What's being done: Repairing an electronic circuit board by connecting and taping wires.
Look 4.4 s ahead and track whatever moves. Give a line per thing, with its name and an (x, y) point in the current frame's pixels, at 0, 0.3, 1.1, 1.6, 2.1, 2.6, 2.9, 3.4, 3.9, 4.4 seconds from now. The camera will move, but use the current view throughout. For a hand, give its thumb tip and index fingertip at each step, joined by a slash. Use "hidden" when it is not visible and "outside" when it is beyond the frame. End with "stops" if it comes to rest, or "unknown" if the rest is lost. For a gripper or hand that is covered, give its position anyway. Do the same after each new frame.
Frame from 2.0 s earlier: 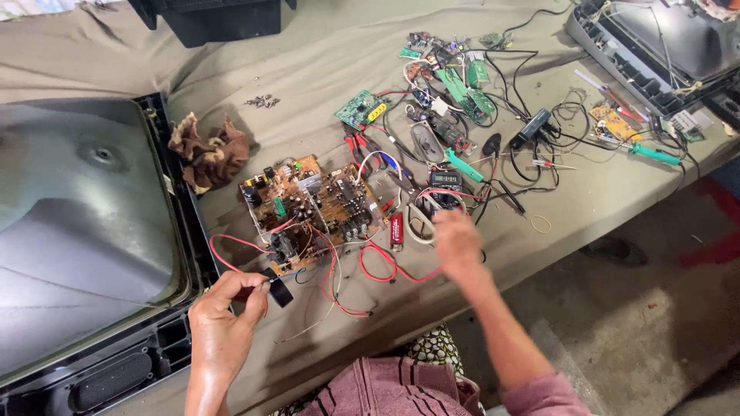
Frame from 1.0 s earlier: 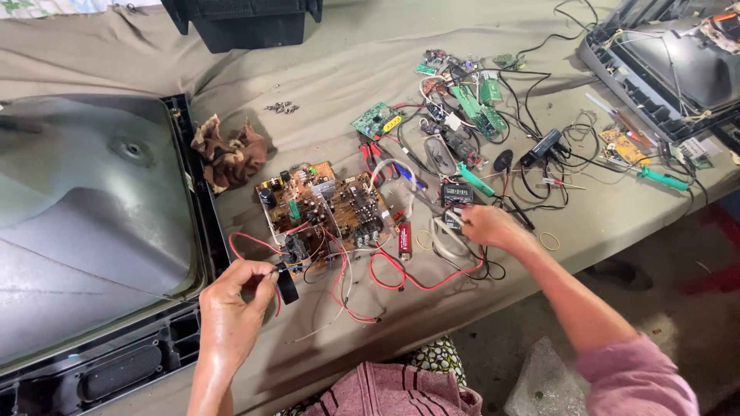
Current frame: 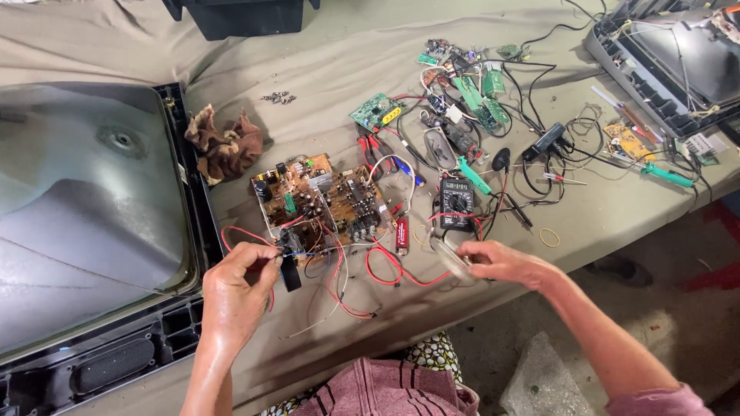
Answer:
large scissors with pale handles: (446, 253) (464, 220) (413, 201) (385, 209) (387, 208) (407, 199) (443, 152) (406, 270) (397, 295) (375, 294)
roll of black electrical tape: (290, 274) (290, 271) (297, 278) (298, 279) (294, 277) (289, 276) (288, 278) (280, 277) (301, 295) (307, 303)
thin blue spliced wire: (295, 255) (296, 254) (302, 260) (303, 262) (300, 260) (292, 260) (293, 259) (290, 260) (310, 275) (315, 284)
left hand: (276, 260)/(280, 260) (277, 261)/(281, 264) (284, 266)/(287, 273) (285, 269)/(289, 275) (282, 267)/(287, 272) (277, 267)/(281, 267) (277, 264)/(281, 262) (269, 265)/(275, 263) (294, 279)/(294, 284) (296, 292)/(300, 286)
right hand: (466, 273)/(458, 268) (490, 261)/(488, 257) (420, 218)/(420, 213) (408, 226)/(405, 218) (413, 225)/(408, 202) (401, 197)/(412, 184) (414, 165)/(426, 154) (403, 290)/(388, 270) (400, 311)/(395, 286) (385, 311)/(381, 284)

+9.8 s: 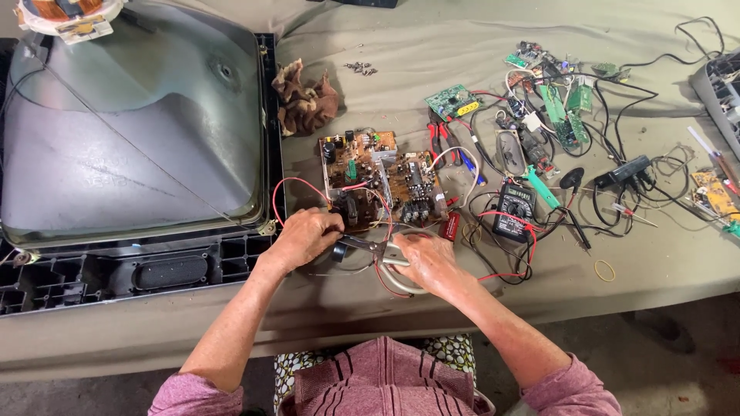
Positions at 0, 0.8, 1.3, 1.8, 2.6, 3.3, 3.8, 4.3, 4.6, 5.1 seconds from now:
large scissors with pale handles: (385, 253) (384, 251) (405, 267) (516, 226) (537, 218) stops
roll of black electrical tape: (339, 251) (339, 251) (339, 251) (339, 251) (339, 251) (425, 238) (557, 191) (560, 180) stops
thin blue spliced wire: (351, 232) (350, 229) (350, 224) (359, 235) (355, 228) (352, 222) (369, 227) (372, 225) (362, 232) (359, 238)
left hand: (339, 234)/(340, 234) (336, 234)/(335, 235) (334, 223)/(335, 221) (343, 238)/(344, 236) (341, 231)/(340, 228) (335, 226)/(336, 223) (353, 229)/(354, 231) (356, 229)/(359, 227) (354, 236)/(358, 235) (354, 242)/(354, 238)
right hand: (400, 269)/(403, 254) (400, 268)/(401, 254) (415, 283)/(418, 259) (517, 228)/(533, 226) (465, 236)/(465, 226) (440, 240)/(438, 235) (554, 196)/(558, 204) (404, 229)/(401, 192) (371, 237)/(363, 224) (366, 235)/(358, 237)

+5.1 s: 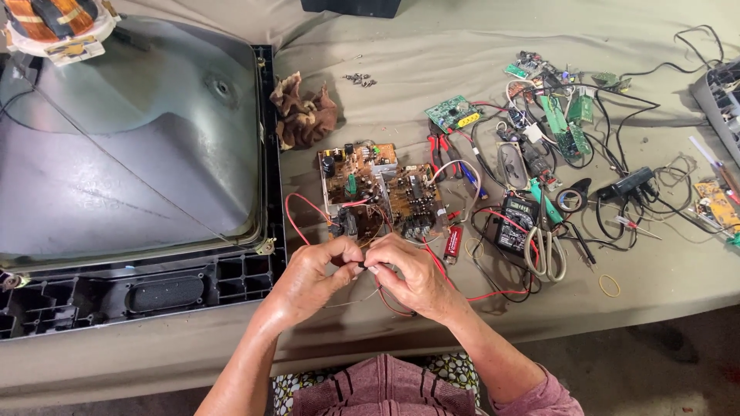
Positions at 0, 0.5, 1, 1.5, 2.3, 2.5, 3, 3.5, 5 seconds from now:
right hand: (371, 263)/(364, 266) (370, 264)/(363, 271) (369, 269)/(363, 269) (374, 267)/(369, 263) (372, 262)/(367, 258) (372, 261)/(368, 257) (371, 266)/(358, 250) (369, 257)/(362, 254) (367, 257)/(358, 260)

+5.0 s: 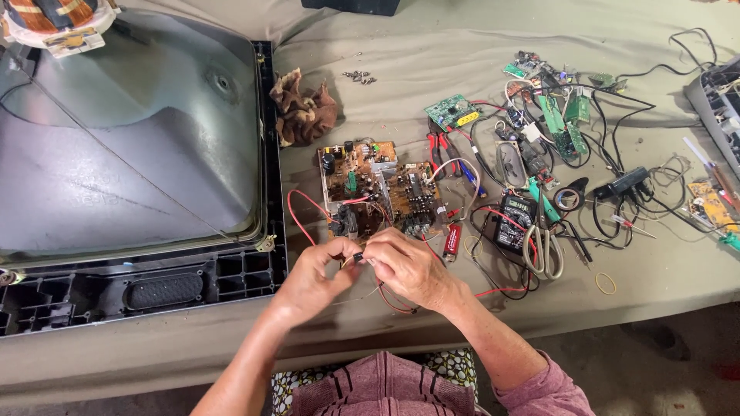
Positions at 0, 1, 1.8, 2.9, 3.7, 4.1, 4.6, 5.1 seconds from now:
red lighter: (452, 240) (452, 240) (452, 240) (452, 240) (452, 240) (454, 237) (466, 246) (484, 223)
thin blue spliced wire: (360, 258) (364, 259) (364, 258) (365, 257) (366, 246) (367, 235) (373, 223) hidden
thin yellow wire: hidden hidden hidden hidden (373, 233) (376, 224) (381, 212) (385, 200)
left hand: (357, 267)/(363, 268) (359, 260)/(362, 273) (358, 257)/(357, 273) (363, 259)/(366, 259) (349, 255)/(351, 262) (352, 245)/(355, 243) (359, 232)/(361, 232) (373, 212)/(381, 208)
right hand: (372, 254)/(363, 256) (369, 258)/(364, 257) (371, 256)/(367, 256) (371, 255)/(371, 252) (483, 242)/(485, 239) (446, 244)/(462, 238) (471, 258)/(477, 251) (489, 249)/(484, 218)

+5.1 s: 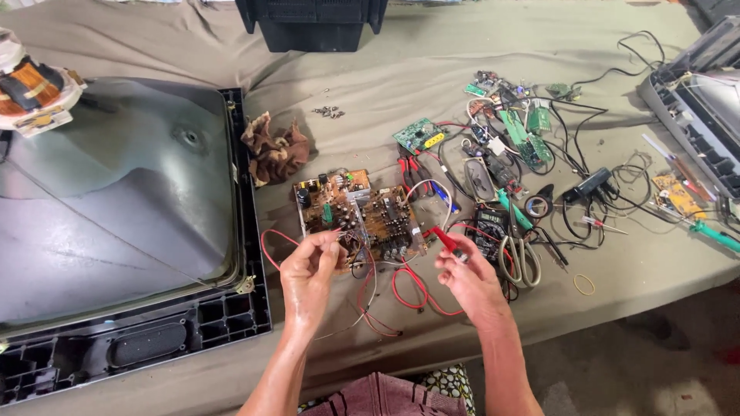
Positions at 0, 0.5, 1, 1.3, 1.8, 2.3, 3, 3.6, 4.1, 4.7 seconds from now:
red lighter: (449, 243) (405, 283) (383, 283) (379, 280) (378, 279) (378, 276) (373, 275) (373, 276) (382, 275) (380, 279)
thin yellow wire: (348, 233) (356, 243) (356, 247) (352, 241) (353, 244) (357, 243) (358, 244) (359, 246) (348, 245) (353, 246)
left hand: (336, 247)/(343, 242) (347, 252)/(352, 252) (349, 257)/(354, 259) (345, 251)/(348, 252) (340, 255)/(346, 258) (348, 254)/(351, 259) (349, 254)/(354, 259) (348, 256)/(353, 260) (337, 254)/(342, 260) (344, 262)/(347, 264)
right hand: (456, 267)/(449, 237) (407, 282)/(394, 272) (396, 255)/(366, 284) (386, 260)/(366, 268) (375, 281)/(368, 275) (385, 246)/(361, 276) (379, 252)/(355, 269) (375, 251)/(354, 272) (370, 273)/(368, 241) (382, 255)/(361, 277)

